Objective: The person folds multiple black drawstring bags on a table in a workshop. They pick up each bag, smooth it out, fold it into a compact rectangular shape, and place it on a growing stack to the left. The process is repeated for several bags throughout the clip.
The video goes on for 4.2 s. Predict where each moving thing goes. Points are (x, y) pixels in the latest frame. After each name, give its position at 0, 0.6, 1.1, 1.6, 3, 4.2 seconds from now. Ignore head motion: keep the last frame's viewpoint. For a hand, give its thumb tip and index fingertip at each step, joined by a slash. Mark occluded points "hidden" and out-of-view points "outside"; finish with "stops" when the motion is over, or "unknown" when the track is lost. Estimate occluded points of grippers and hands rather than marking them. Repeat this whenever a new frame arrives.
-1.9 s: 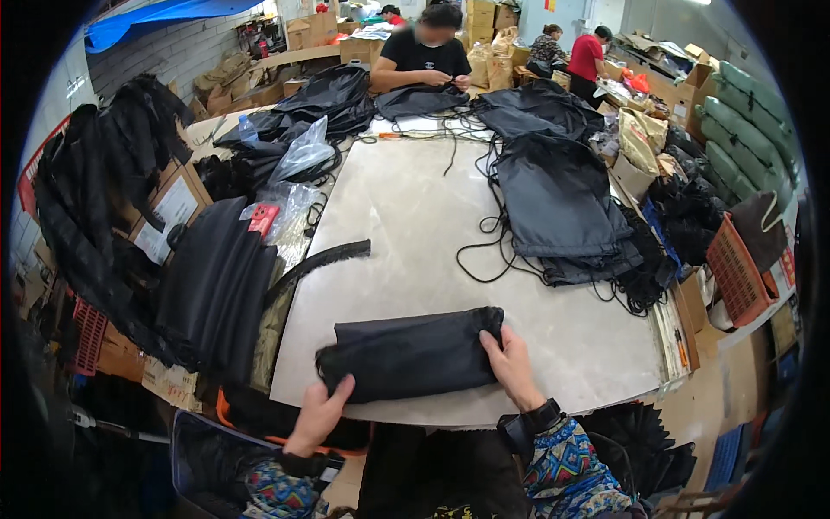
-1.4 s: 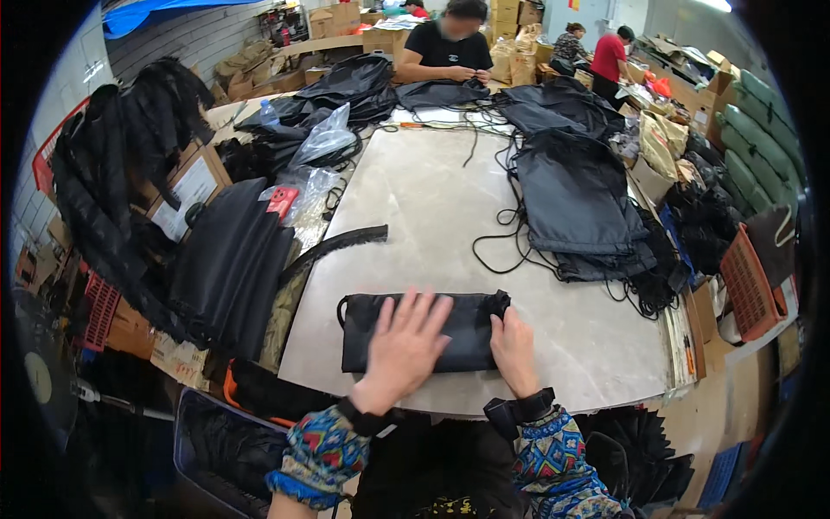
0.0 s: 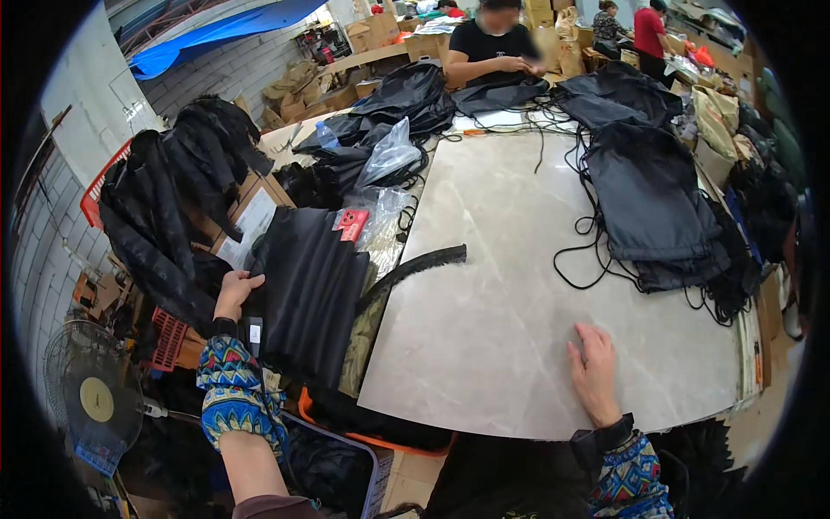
black drawstring bag: (645, 192) (645, 192) (656, 206) (575, 404) (537, 364) (528, 361)
left hand: (262, 278)/(255, 277) (290, 279)/(281, 259) (453, 339)/(455, 317) (528, 333)/(513, 297) (498, 345)/(504, 322) (502, 364)/(495, 356)
right hand: (573, 349)/(580, 327) (541, 301)/(542, 272) (626, 282)/(626, 275) (538, 404)/(532, 370) (558, 326)/(555, 310) (519, 342)/(527, 333)

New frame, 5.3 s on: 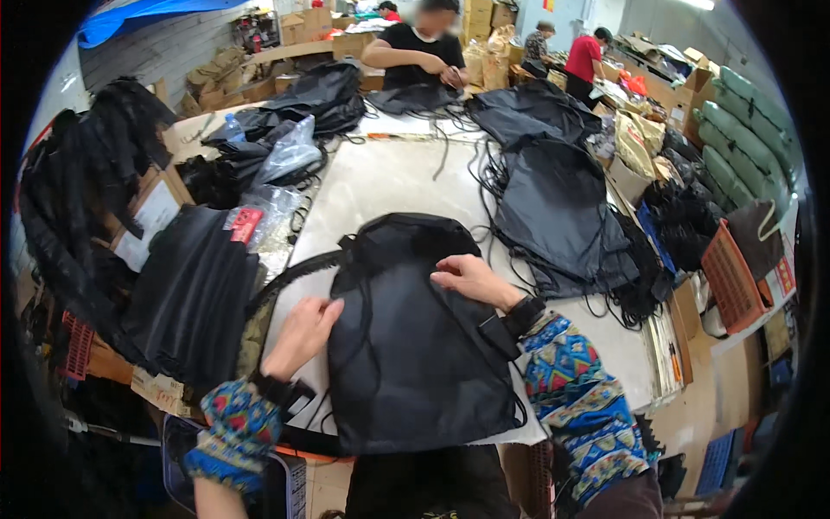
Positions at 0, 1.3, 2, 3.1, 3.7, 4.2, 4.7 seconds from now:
black drawstring bag: (415, 331) (413, 323) (408, 332) (424, 361) stops
left hand: (340, 310)/(326, 301) (418, 338)/(424, 337) (332, 295)/(318, 281) (402, 321)/(406, 300) (408, 353)/(426, 324) (400, 335)/(413, 319) (406, 345)/(418, 337)
right hand: (434, 276)/(439, 272) (429, 341)/(441, 342) (410, 334)/(437, 335) (497, 278)/(495, 276) (429, 370)/(421, 354) (416, 380)/(412, 359) (413, 386)/(408, 377)

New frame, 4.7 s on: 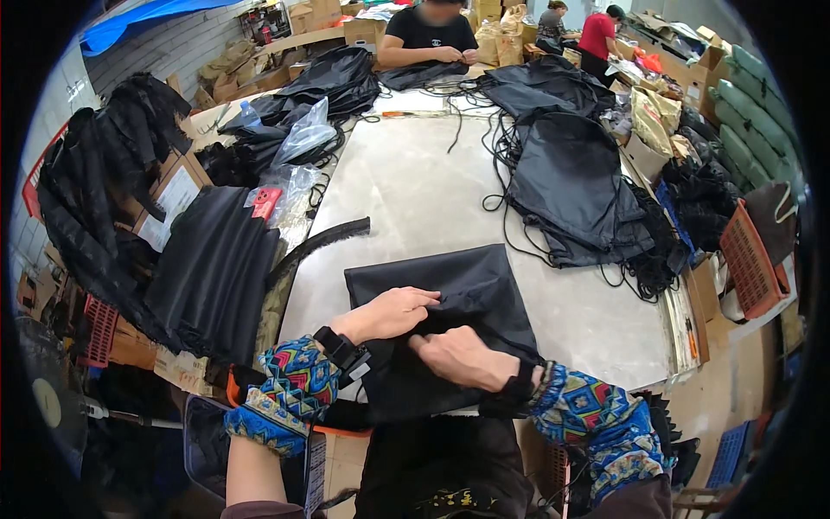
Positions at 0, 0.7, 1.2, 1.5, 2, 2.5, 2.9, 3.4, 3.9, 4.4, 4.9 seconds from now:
black drawstring bag: (438, 327) (446, 331) (442, 349) (441, 344) (442, 338) (436, 339) (435, 337) (364, 296) (330, 267) (340, 266) (331, 272)
black drawstring bag: (568, 175) (568, 175) (568, 175) (568, 175) (568, 175) (568, 175) (568, 175) (568, 175) (568, 175) (579, 165) (494, 356)
left hand: (424, 312)/(437, 306) (429, 328)/(460, 302) (419, 373)/(445, 347) (364, 358)/(376, 349) (374, 337)/(361, 328) (468, 361)/(462, 325) (414, 334)/(400, 309) (326, 299)/(315, 296) (294, 282)/(285, 279) (302, 257)/(290, 245) (451, 280)/(416, 240)
right hand: (431, 353)/(426, 344) (538, 348)/(511, 333) (513, 344)/(517, 350) (517, 322)/(515, 340) (513, 316)/(524, 325) (484, 341)/(483, 310) (471, 342)/(486, 302) (458, 320)/(463, 283) (408, 254)/(409, 237) (579, 215)/(580, 211) (504, 326)/(509, 294)

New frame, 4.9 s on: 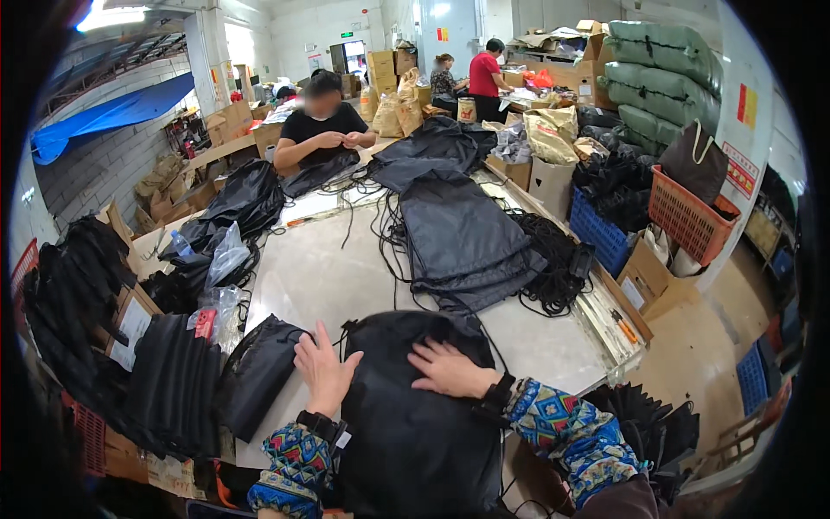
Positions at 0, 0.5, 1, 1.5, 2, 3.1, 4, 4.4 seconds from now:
black drawstring bag: (418, 413) (420, 424) (432, 398) (429, 394) (374, 422) (394, 375) (389, 385) (392, 383)
left hand: (358, 359)/(320, 333) (357, 352)/(345, 345) (345, 386)/(334, 371) (225, 433)/(233, 419) (369, 384)/(370, 378) (360, 347)/(355, 320) (361, 427)/(352, 397) (365, 421)/(356, 391)
right hand: (417, 386)/(414, 357) (399, 387)/(385, 368) (393, 389)/(389, 358) (392, 384)/(390, 353) (369, 371)/(361, 352) (401, 345)/(415, 330) (424, 399)/(448, 389) (405, 406)/(416, 394)

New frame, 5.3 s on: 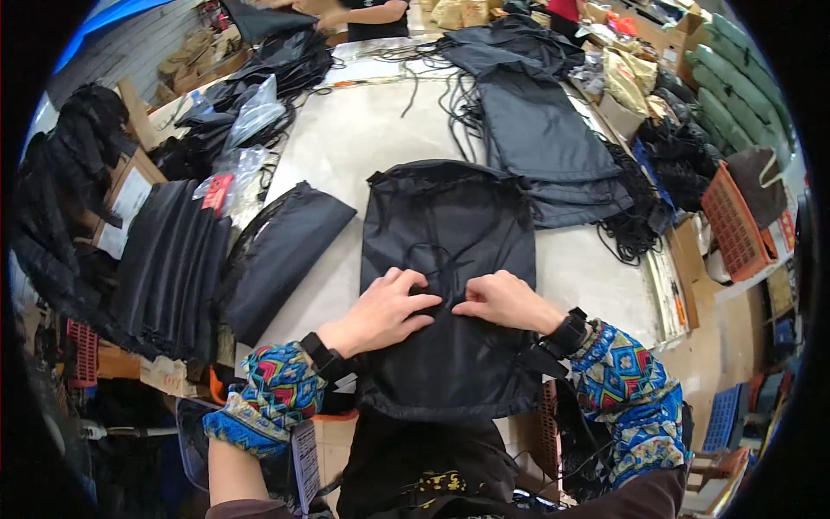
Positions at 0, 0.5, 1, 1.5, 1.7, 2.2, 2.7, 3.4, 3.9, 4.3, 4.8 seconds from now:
black drawstring bag: (447, 288) (449, 288) (446, 308) (442, 318) (444, 320) (454, 321) (449, 310) (453, 307) (445, 309) (463, 316) (293, 259)
left hand: (426, 320)/(435, 301) (370, 238)/(363, 235) (341, 225)/(344, 218) (430, 299)/(458, 267) (424, 304)/(469, 281) (419, 347)/(468, 329) (374, 306)/(374, 319) (480, 337)/(480, 296) (435, 303)/(425, 273) (435, 297)/(424, 281) (250, 250)/(238, 244)
right hand: (457, 311)/(475, 302) (522, 234)/(528, 222) (536, 247)/(525, 241) (545, 272)/(543, 236) (556, 358)/(535, 309) (522, 349)/(513, 339) (527, 299)/(517, 300) (533, 298)/(543, 277) (477, 316)/(508, 277) (509, 310)/(531, 271) (495, 319)/(515, 282)

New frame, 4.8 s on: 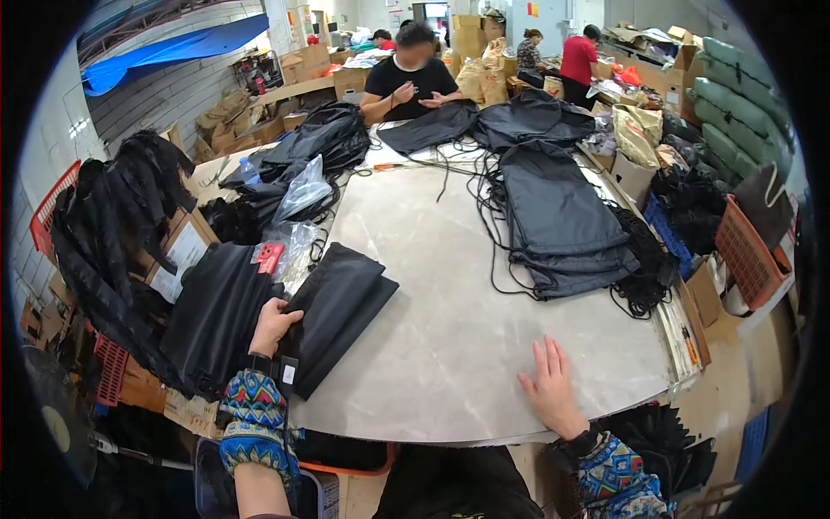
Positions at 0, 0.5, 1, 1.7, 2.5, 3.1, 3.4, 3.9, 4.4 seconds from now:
black drawstring bag: (558, 202) (558, 202) (558, 202) (558, 202) (549, 217) (505, 386) (505, 379) (490, 379) (482, 384)
left hand: (302, 313)/(290, 306) (338, 331)/(321, 299) (342, 356)/(330, 323) (307, 349)/(292, 328) (343, 330)/(334, 301) (390, 385)/(399, 385) (457, 336)/(450, 315) (406, 366)/(407, 368) outside
right hand: (522, 378)/(539, 345) (380, 342)/(372, 319) (333, 338)/(319, 320) (317, 313)/(332, 279) (559, 274)/(556, 266) (497, 376)/(499, 344) (471, 374)/(468, 344) (468, 352)/(489, 310) (456, 326)/(487, 293)

